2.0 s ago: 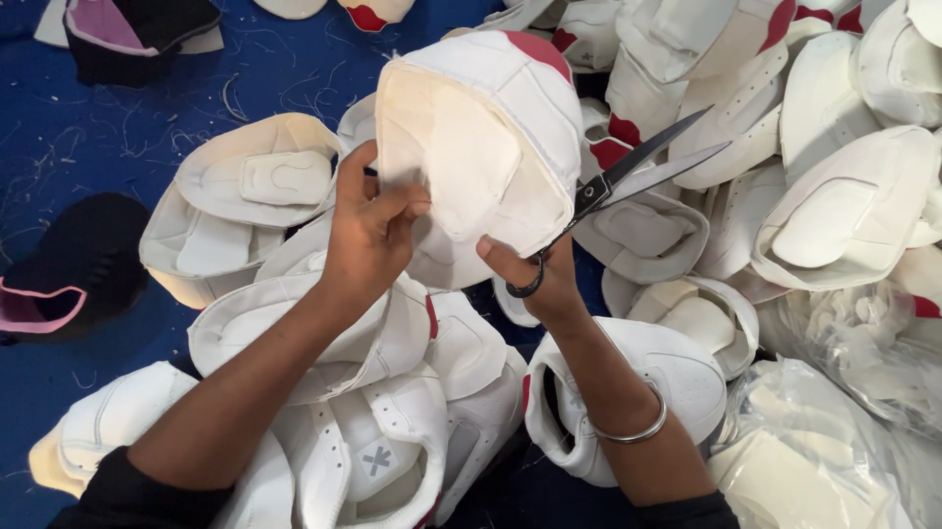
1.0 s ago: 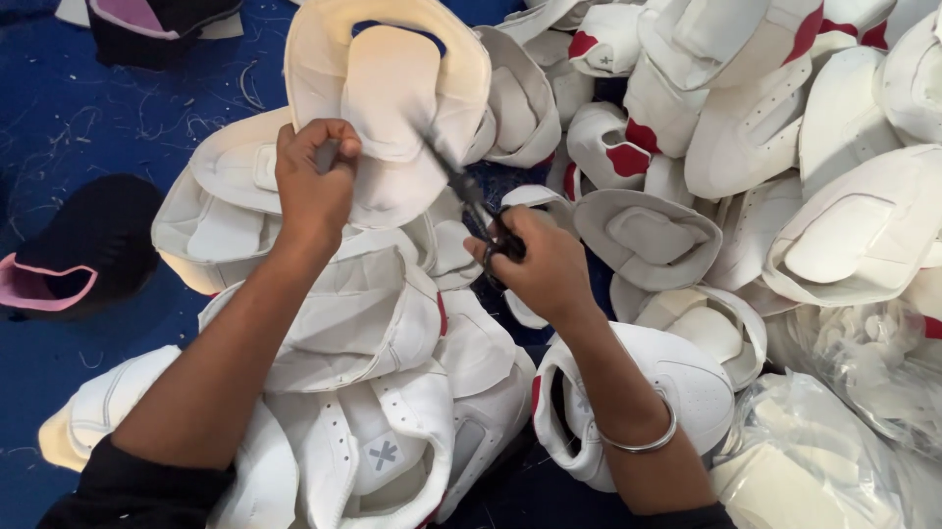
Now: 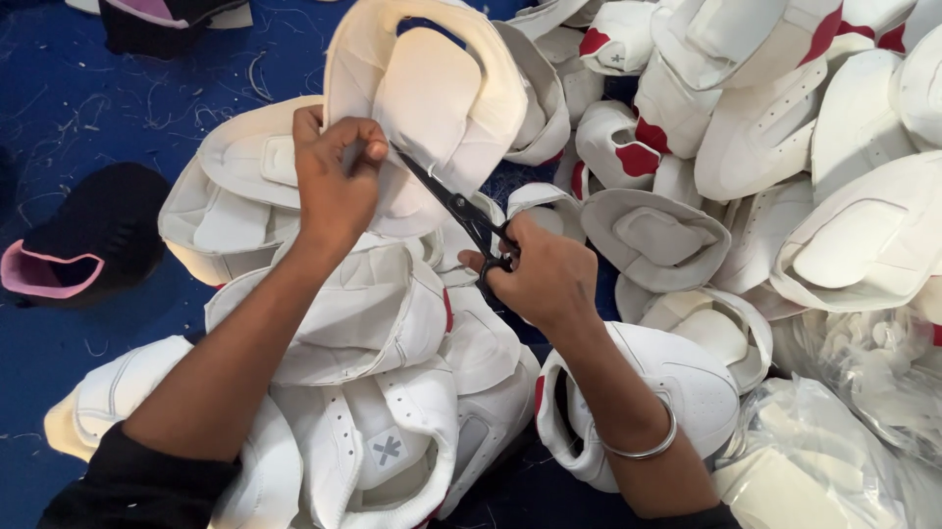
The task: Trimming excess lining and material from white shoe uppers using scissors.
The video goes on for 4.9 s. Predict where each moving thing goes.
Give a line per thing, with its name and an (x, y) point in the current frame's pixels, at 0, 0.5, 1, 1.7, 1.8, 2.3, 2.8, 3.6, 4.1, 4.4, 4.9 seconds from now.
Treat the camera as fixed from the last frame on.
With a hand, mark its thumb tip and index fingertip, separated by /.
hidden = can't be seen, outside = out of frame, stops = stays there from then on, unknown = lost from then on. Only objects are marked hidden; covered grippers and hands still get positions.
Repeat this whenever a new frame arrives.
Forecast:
black-handled metal scissors: (462, 207) (508, 219) (638, 172) (681, 175) (685, 176) (692, 200) (707, 209) (615, 165) (553, 209) (624, 180) (594, 191)
white shoe upper with red heel: (422, 106) (424, 107) (498, 150) (510, 159) (510, 164) (511, 152) (517, 153) (409, 93) (356, 112) (515, 119) (501, 131)
left hand: (373, 147)/(378, 143) (369, 136)/(372, 130) (413, 152)/(412, 142) (437, 199)/(442, 193) (459, 215)/(451, 187) (428, 185)/(435, 176) (418, 161)/(416, 162) (432, 171)/(439, 149) (470, 208)/(464, 185) (445, 228)/(460, 192) (433, 162)/(419, 155)
right hand: (461, 259)/(513, 249) (476, 244)/(509, 241) (532, 220)/(547, 199) (561, 209)/(575, 187) (568, 207)/(581, 190) (563, 209)/(587, 199) (577, 204)/(607, 196) (512, 216)/(519, 198) (491, 233)/(512, 218) (528, 208)/(534, 179) (510, 224)/(512, 195)

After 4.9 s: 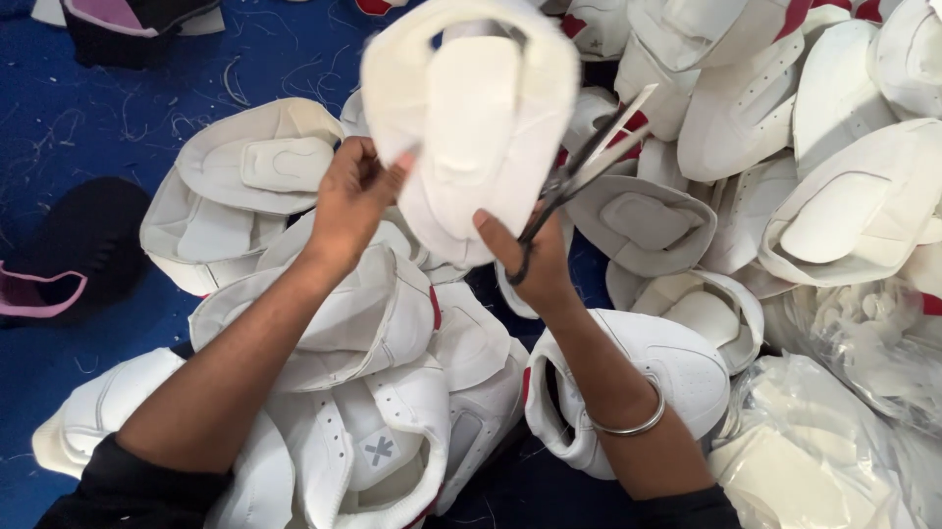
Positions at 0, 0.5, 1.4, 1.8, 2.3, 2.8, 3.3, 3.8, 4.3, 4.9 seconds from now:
black-handled metal scissors: (567, 179) (577, 166) (608, 167) (608, 171) (607, 167) (860, 222) (758, 199) (612, 159) (585, 149) (489, 171)
white shoe upper with red heel: (471, 125) (478, 127) (419, 123) (422, 126) (425, 176) (787, 117) hidden hidden hidden hidden
white shoe upper with red heel: (262, 157) (262, 157) (262, 157) (262, 157) (262, 157) (262, 157) (327, 160) (581, 82) (753, 119) (680, 110)
white shoe upper with cream lining: (205, 240) (205, 240) (205, 240) (205, 240) (205, 240) (205, 240) (228, 234) (428, 171) (531, 236) (476, 229)
left hand: (406, 161)/(393, 154) (333, 152)/(290, 90) (359, 151)/(372, 140) (360, 148)/(375, 135) (342, 128)/(376, 139) (315, 145)/(299, 142) (340, 215)/(326, 207) (291, 112)/(295, 127) (378, 169)/(387, 148) (380, 157)/(376, 136)
right hand: (485, 217)/(486, 188) (489, 216)/(497, 180) (516, 187)/(515, 179) (515, 193)/(521, 176) (506, 201)/(524, 192) (847, 212)/(839, 181) (746, 183)/(722, 193) (537, 204)/(527, 199) (516, 207)/(525, 190) (482, 232)/(498, 228)

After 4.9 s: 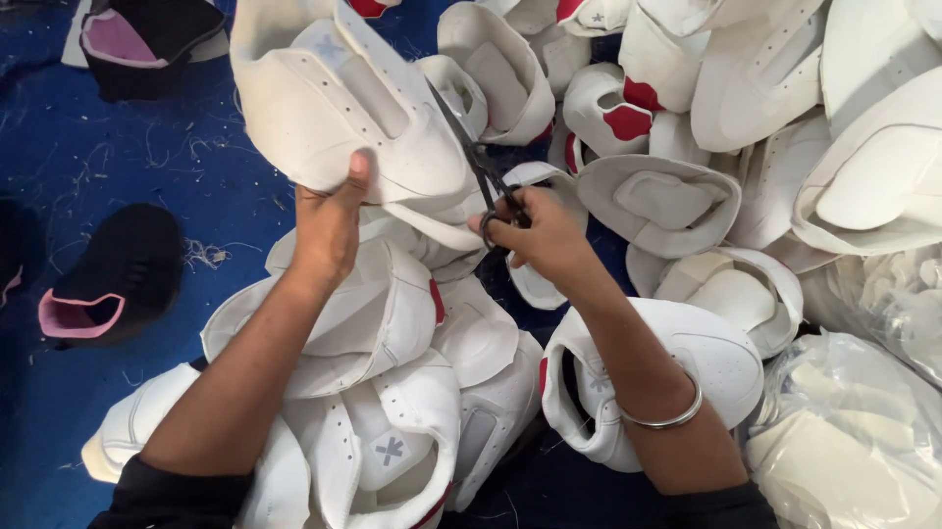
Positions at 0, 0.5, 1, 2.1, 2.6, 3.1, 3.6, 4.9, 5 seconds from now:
black-handled metal scissors: (480, 162) (454, 177) (437, 229) (433, 234) (437, 226) (563, 129) (622, 129) (451, 190) (450, 194)
white shoe upper with red heel: (350, 106) (347, 102) (307, 98) (335, 106) (329, 110) (384, 126) (421, 144) (308, 125) (310, 127)
white shoe upper with cream lining: (442, 223) (427, 220) (432, 258) stops
left hand: (365, 158)/(366, 138) (372, 159)/(367, 146) (324, 141)/(326, 123) (327, 135)/(332, 119) (320, 135)/(327, 116) (365, 169)/(365, 127) (420, 216)/(416, 167) (340, 169)/(336, 119) (342, 169)/(337, 122)
right hand: (476, 223)/(497, 218) (462, 255)/(492, 243) (454, 295)/(502, 276) (453, 296)/(493, 284) (453, 292)/(498, 267) (534, 184)/(500, 200) (518, 194)/(524, 180) (468, 247)/(518, 228) (469, 246)/(517, 229)

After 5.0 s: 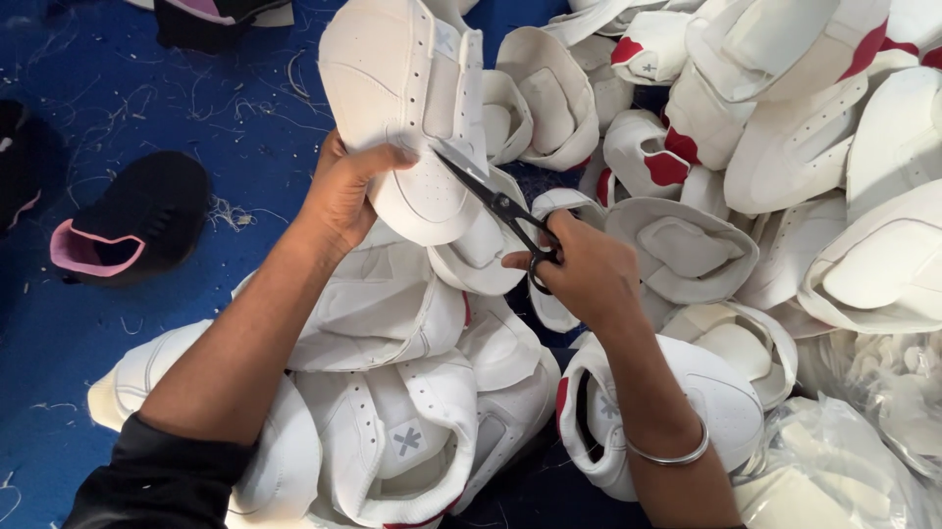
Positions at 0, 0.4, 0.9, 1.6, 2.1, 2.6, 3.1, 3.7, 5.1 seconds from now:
black-handled metal scissors: (500, 204) (496, 204) (563, 207) (656, 189) (601, 192) (594, 190) (586, 188) (593, 183) (600, 180)
white shoe upper with red heel: (408, 118) (419, 125) (426, 126) (563, 155) (507, 155) (499, 157) (495, 160) (499, 161) (502, 170)
left hand: (410, 162)/(405, 115) (420, 167)/(403, 123) (425, 168)/(431, 129) (507, 238)/(516, 232) (511, 241)/(517, 180) (462, 214)/(482, 195) (460, 208)/(472, 201) (464, 220)/(466, 213) (478, 217)/(478, 200)
right hand: (510, 258)/(558, 250) (500, 256)/(552, 253) (531, 240)/(554, 242) (564, 247)/(559, 215) (522, 270)/(526, 213) (524, 269)/(536, 203) (526, 267)/(538, 202) (532, 261)/(536, 196) (534, 255)/(542, 196)

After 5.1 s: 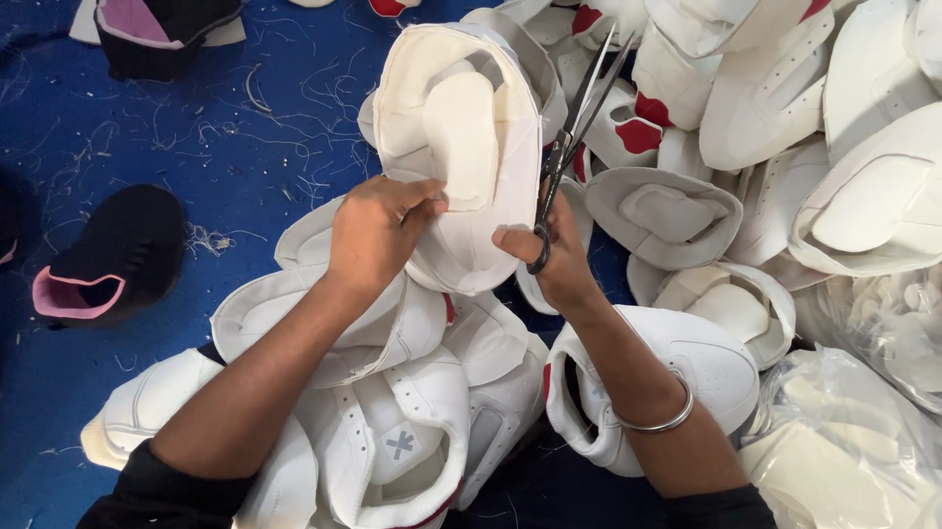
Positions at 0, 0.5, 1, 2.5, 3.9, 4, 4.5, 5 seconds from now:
black-handled metal scissors: (561, 153) (574, 150) (570, 154) (575, 151) (527, 176) (496, 168) (464, 187) (456, 197)
white shoe upper with red heel: (459, 154) (464, 144) (464, 141) (460, 141) (401, 102) (370, 90) (359, 87) (362, 86)
left hand: (441, 206)/(440, 189) (436, 200)/(439, 194) (435, 205)/(436, 198) (428, 191)/(434, 172) (381, 171)/(385, 155) (364, 156)/(365, 143) (363, 146)/(364, 146) (361, 140)/(363, 145)
right hand: (502, 238)/(506, 177) (505, 233)/(513, 172) (502, 236)/(510, 178) (502, 231)/(512, 178) (496, 206)/(508, 207) (484, 217)/(510, 218) (476, 234)/(515, 231) (457, 244)/(511, 240)

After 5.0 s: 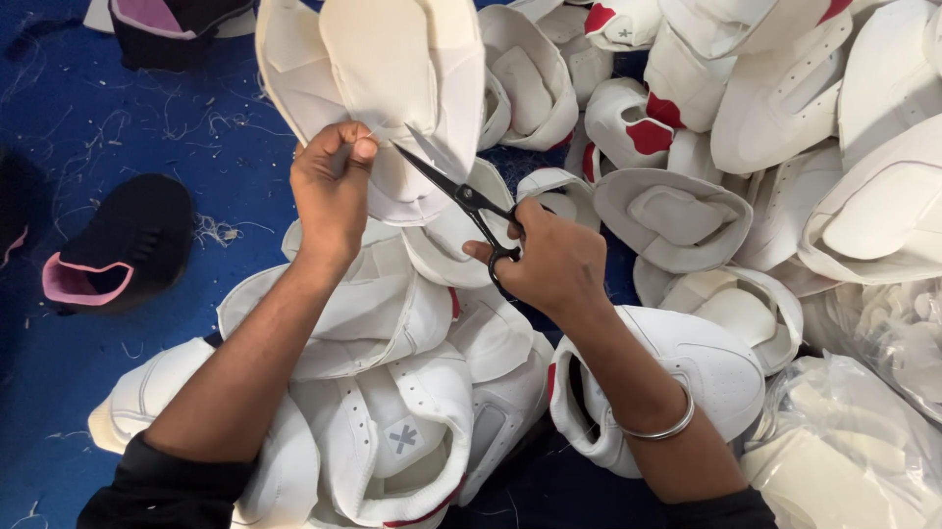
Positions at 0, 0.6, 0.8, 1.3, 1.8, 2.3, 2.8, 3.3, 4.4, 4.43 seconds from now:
black-handled metal scissors: (467, 197) (520, 165) (579, 136) (725, 172) (664, 180) (509, 175) (484, 178) (468, 185) (476, 180) (476, 180)
white shoe upper with red heel: (375, 85) (383, 90) (416, 98) (507, 135) (508, 220) (368, 124) (392, 124) (365, 103) (395, 112) (395, 113)
left hand: (373, 139)/(375, 144) (367, 130)/(372, 137) (390, 145)/(391, 148) (400, 178)/(402, 171) (476, 268)/(478, 241) (334, 116)/(360, 105) (370, 128)/(389, 112) (382, 141)/(370, 102) (427, 181)/(424, 143) (427, 181)/(423, 142)
right hand: (467, 243)/(521, 240) (496, 215)/(524, 222) (542, 184)/(529, 193) (596, 181)/(622, 166) (574, 180)/(603, 170) (487, 223)/(529, 211) (485, 234)/(529, 223) (466, 250)/(522, 235) stops

